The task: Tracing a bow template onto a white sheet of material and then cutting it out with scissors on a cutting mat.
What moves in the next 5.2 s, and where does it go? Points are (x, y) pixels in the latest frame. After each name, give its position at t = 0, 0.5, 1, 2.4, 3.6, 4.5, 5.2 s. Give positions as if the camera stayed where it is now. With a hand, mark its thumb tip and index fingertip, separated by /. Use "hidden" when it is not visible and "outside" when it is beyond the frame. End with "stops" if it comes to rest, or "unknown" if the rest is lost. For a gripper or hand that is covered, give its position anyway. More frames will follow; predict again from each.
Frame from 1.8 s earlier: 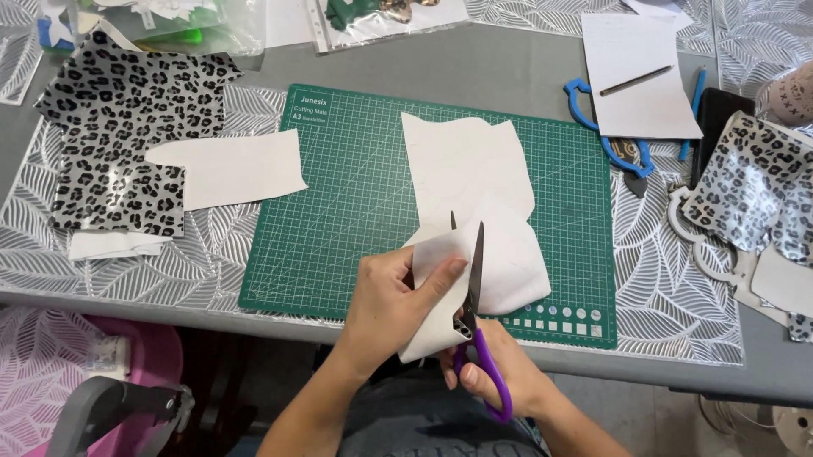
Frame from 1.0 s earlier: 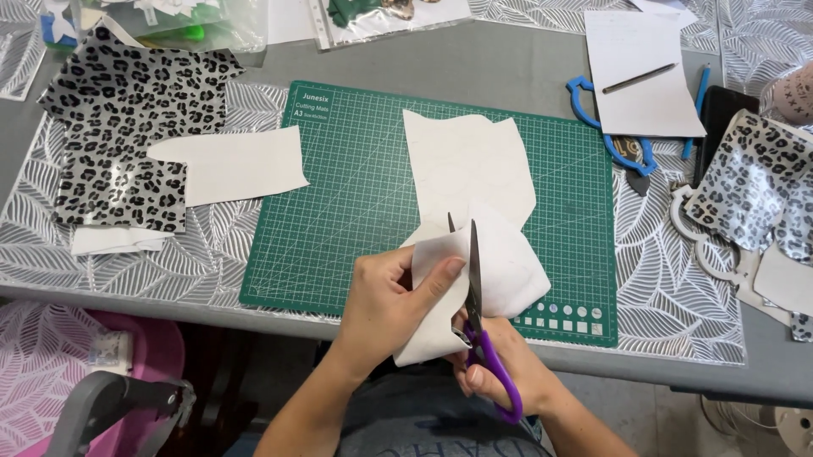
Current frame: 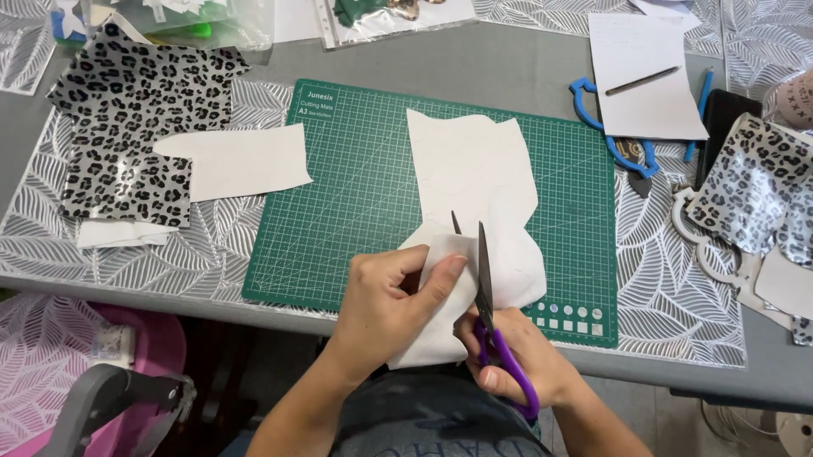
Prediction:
purple-handled scissors: (485, 322) (493, 325) (498, 324) (502, 283) (496, 277) (494, 297) (497, 269)
white bow-shaped cutout: (441, 308) (441, 311) (445, 316) (441, 285) (461, 263) (466, 274) (432, 256)
white sheet of material: (513, 264) (514, 261) (522, 258) (538, 239) (533, 233) (535, 237) (520, 232)
left hand: (459, 263)/(406, 303) (461, 268)/(404, 306) (470, 280)/(424, 307) (475, 232)/(477, 253) (474, 219)/(468, 243) (478, 227)/(475, 249) (467, 213)/(473, 228)
right hand: (479, 379)/(483, 358) (488, 384)/(491, 368) (496, 388)/(491, 361) (499, 332)/(505, 321) (483, 313)/(487, 319) (470, 309)/(458, 322) (493, 315)/(499, 308)

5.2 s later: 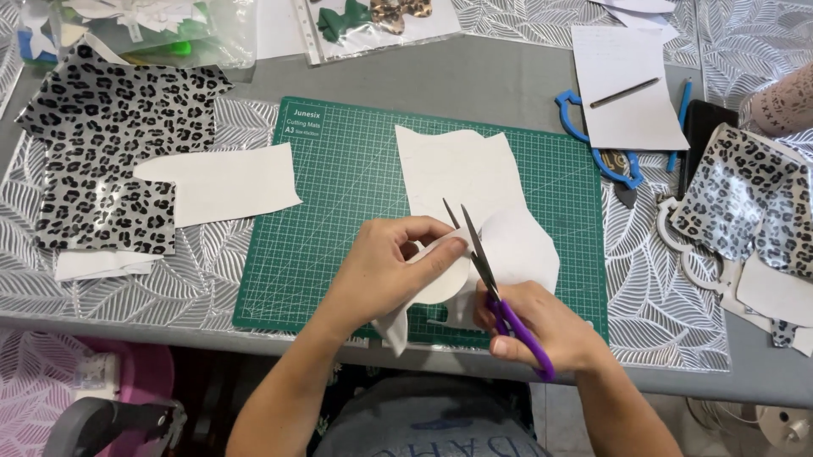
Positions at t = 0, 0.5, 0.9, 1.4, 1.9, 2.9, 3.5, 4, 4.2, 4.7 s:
purple-handled scissors: (494, 296) (504, 298) (504, 298) (503, 291) (505, 223) (536, 251) (500, 325) stops
white bow-shaped cutout: (429, 286) (434, 293) (433, 294) (430, 287) (441, 292) (465, 223) (463, 225) (468, 227) stops
white sheet of material: (516, 258) (526, 260) (525, 261) (527, 283) stops
left hand: (464, 243)/(470, 256) (472, 254)/(479, 255) (473, 257)/(479, 258) (470, 248)/(473, 253) (488, 254)/(451, 212) (481, 274)/(457, 249) (476, 277)/(434, 265) (481, 284)/(442, 267) (483, 288)/(440, 270) (482, 292)/(459, 270)
right hand: (492, 346)/(497, 332) (497, 357)/(496, 335) (492, 355)/(501, 335) (481, 337)/(500, 333) (476, 262)/(479, 268) (489, 271)/(490, 272) (487, 376)/(490, 354) (479, 370)/(482, 348) (483, 375)/(483, 351) (482, 373)/(492, 357)

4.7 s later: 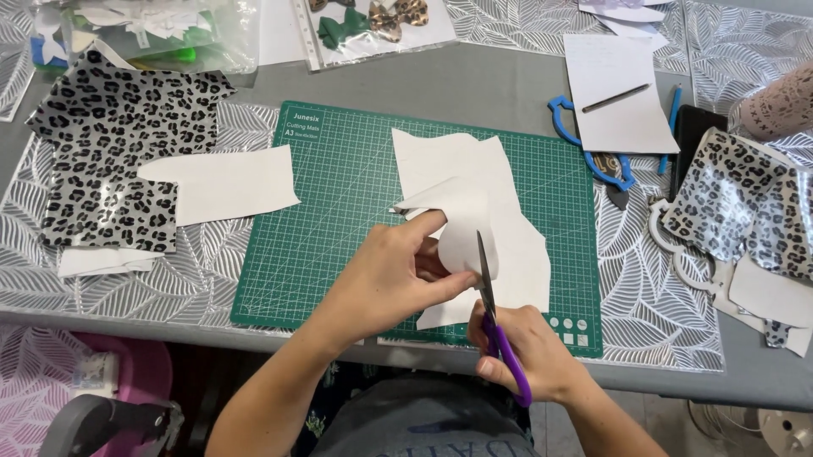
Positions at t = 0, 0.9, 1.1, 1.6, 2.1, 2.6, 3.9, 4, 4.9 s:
white bow-shaped cutout: (461, 220) (458, 222) (438, 212) (438, 221) (436, 218) (442, 222) (455, 233) (455, 233) (459, 250)
left hand: (473, 283)/(451, 262) (481, 273)/(460, 241) (480, 277)/(453, 245) (480, 278)/(460, 250) (476, 273)/(451, 233) (482, 278)/(461, 246) (473, 290)/(447, 237) (470, 281)/(440, 234) (472, 295)/(460, 229)
right hand: (473, 363)/(485, 350) (478, 357)/(471, 351) (477, 361)/(469, 350) (479, 363)/(472, 352) (473, 362)/(477, 361) (477, 361)/(477, 352) (482, 374)/(491, 369) (481, 374)/(488, 368) (486, 382)/(497, 373)

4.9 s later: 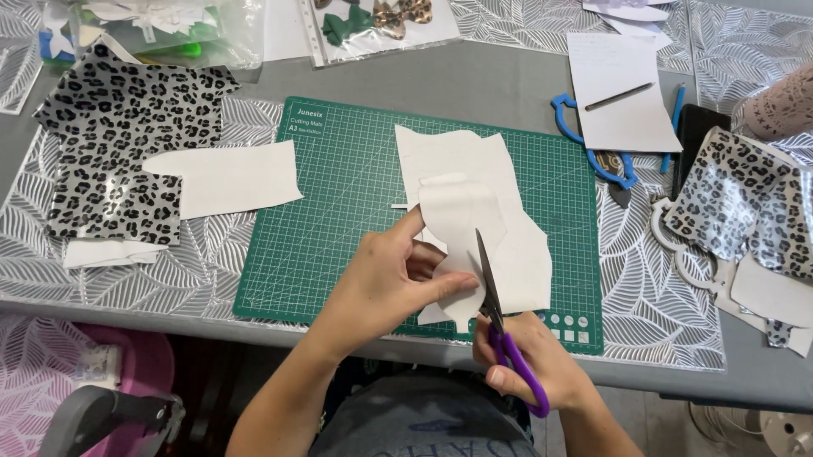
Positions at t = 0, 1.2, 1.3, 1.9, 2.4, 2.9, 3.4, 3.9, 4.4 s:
white bow-shaped cutout: (461, 244) (470, 257) (473, 259) (476, 267) stops
left hand: (474, 288)/(462, 223) (467, 291)/(456, 201) (470, 296)/(463, 203) (472, 305)/(472, 209) (471, 311)/(476, 210) (465, 290)/(469, 211) (479, 282)/(463, 252) (477, 282)/(481, 282) (475, 287)/(480, 284)
right hand: (486, 374)/(498, 367) (494, 381)/(505, 369) (495, 380)/(502, 368) (496, 383)/(509, 364) (495, 385)/(513, 368) (495, 377)/(515, 367) (481, 366)/(491, 372) (478, 369)/(489, 365) (472, 364)/(490, 361)

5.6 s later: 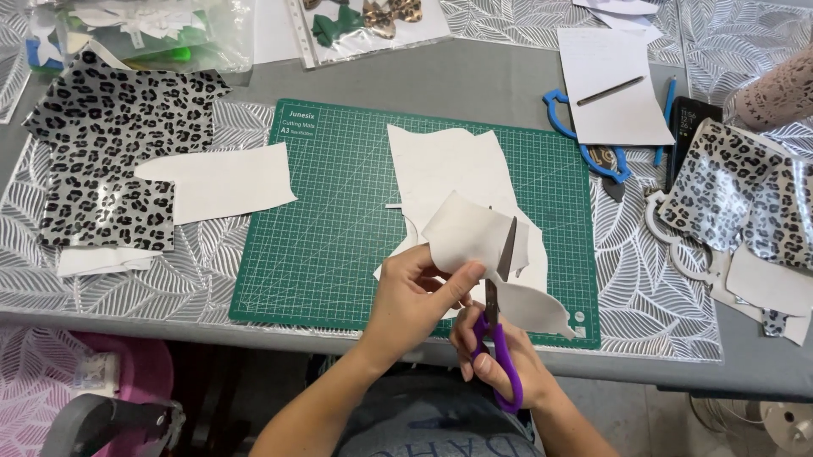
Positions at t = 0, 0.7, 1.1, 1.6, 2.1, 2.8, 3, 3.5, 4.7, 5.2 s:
white bow-shaped cutout: (483, 258) (472, 252) (469, 256) (464, 254) (467, 264) (460, 288) (457, 291) (451, 294) (445, 309) (443, 315)
left hand: (479, 270)/(475, 271) (477, 269)/(468, 270) (478, 269)/(474, 272) (474, 266)/(457, 281) (477, 271)/(441, 300) (476, 267)/(447, 296) (475, 269)/(413, 289) (475, 274)/(423, 297) (462, 271)/(467, 274) (468, 284)/(475, 286)
right hand: (474, 359)/(474, 351) (472, 360)/(479, 358) (475, 360)/(484, 357) (473, 360)/(482, 355) (479, 362)/(485, 353) (463, 355)/(471, 350) (463, 357)/(472, 349) (488, 375)/(484, 363) (489, 371)/(504, 354) (491, 374)/(501, 356)

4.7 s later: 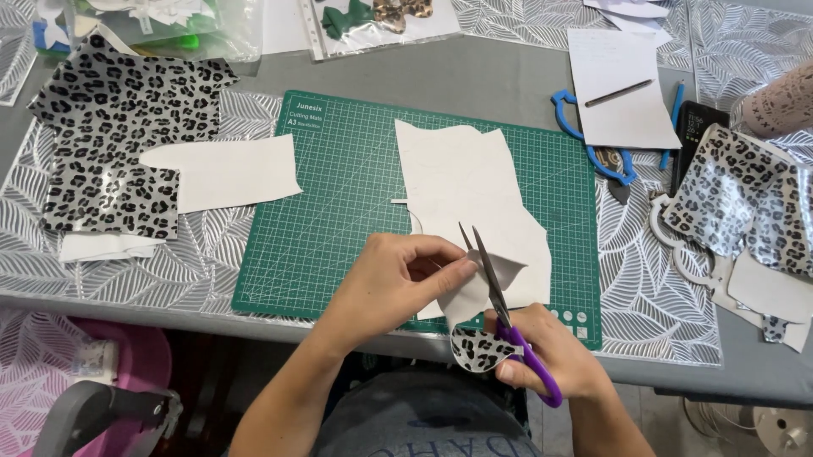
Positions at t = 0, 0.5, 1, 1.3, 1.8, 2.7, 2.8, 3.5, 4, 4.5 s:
purple-handled scissors: (503, 317) (505, 318) (506, 316) (507, 314) (494, 313) (556, 272) (564, 260) (560, 193) (522, 233) (551, 226)
white bow-shaped cutout: (467, 302) (464, 309) (463, 305) (471, 293) (477, 286) (406, 230) (392, 189) (386, 170) stops
small leopard-print scrap: hidden hidden hidden hidden (514, 260) (486, 266) (486, 266) (513, 233) (543, 203) (571, 193)
left hand: (473, 267)/(477, 271) (478, 281)/(484, 283) (480, 281)/(481, 288) (477, 265)/(482, 271) (485, 259)/(483, 273) (416, 174)/(416, 185) (400, 152)/(396, 162) (446, 239)/(421, 193) (441, 251)/(435, 211) (443, 215)/(432, 204)
right hand: (496, 368)/(510, 353) (499, 372)/(507, 354) (496, 371)/(512, 358) (497, 365)/(511, 357) (472, 350)/(483, 351) (514, 287)/(528, 296) (515, 272)/(537, 281) (528, 224)/(549, 215) (492, 259)/(514, 243) (545, 262)/(556, 242)

